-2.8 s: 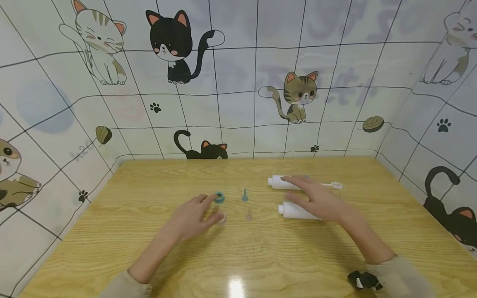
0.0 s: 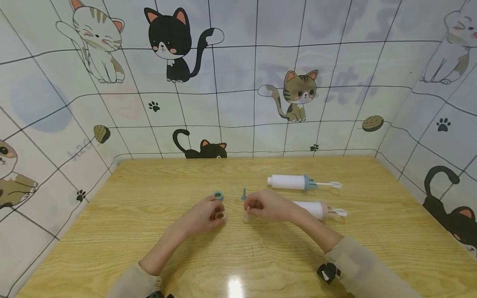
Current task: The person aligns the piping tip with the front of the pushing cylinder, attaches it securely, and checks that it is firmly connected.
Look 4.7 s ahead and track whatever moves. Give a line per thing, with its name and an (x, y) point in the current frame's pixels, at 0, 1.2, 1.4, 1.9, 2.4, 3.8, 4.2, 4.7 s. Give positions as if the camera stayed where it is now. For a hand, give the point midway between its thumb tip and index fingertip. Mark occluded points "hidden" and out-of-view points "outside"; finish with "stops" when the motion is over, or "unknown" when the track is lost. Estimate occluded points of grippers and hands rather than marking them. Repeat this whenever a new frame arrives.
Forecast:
pink coupler ring: (221, 217) (226, 202) (227, 199) (231, 196) (234, 194) (236, 193) stops
pink piping tip: (247, 215) (248, 189) (249, 189) (245, 194) (241, 198) (234, 196) (232, 194) (231, 198)
left hand: (226, 217) (231, 205) (232, 202) (235, 198) (238, 198) stops
right hand: (250, 212) (249, 191) (250, 190) (249, 198) (245, 202) (246, 198) stops

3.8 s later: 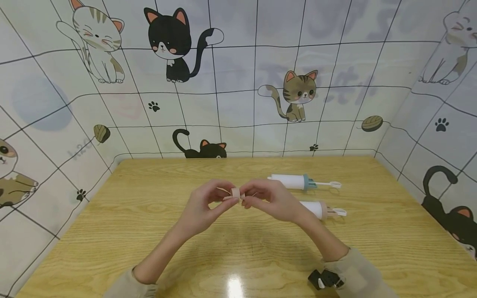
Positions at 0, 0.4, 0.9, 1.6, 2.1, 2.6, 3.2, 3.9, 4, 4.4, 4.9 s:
right hand: (245, 198) (246, 195) (247, 196) (246, 197) (246, 197) (247, 197) (247, 196) (252, 191) (253, 190) (260, 192) (267, 195)

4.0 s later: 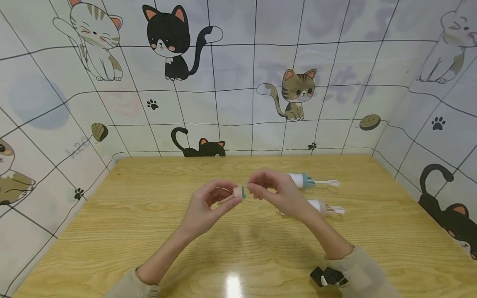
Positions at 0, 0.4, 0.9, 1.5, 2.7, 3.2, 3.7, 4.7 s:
white piping cylinder with pink cap: (306, 207) (306, 207) (306, 207) (306, 207) (306, 207) (305, 211) (304, 209) (297, 196)
left hand: (240, 196) (240, 197) (242, 199) (245, 202) stops
right hand: (253, 188) (259, 190) (266, 193) (282, 197) (301, 207) (304, 213) (304, 212) (298, 199)

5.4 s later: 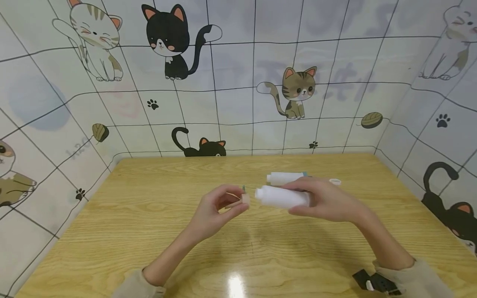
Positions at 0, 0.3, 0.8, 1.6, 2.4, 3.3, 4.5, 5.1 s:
pink coupler ring: (246, 199) (249, 196) (254, 191) (251, 188) stops
pink piping tip: (234, 204) (237, 201) (241, 193) (238, 191) stops
left hand: (249, 202) (252, 200) (257, 193) (254, 192) stops

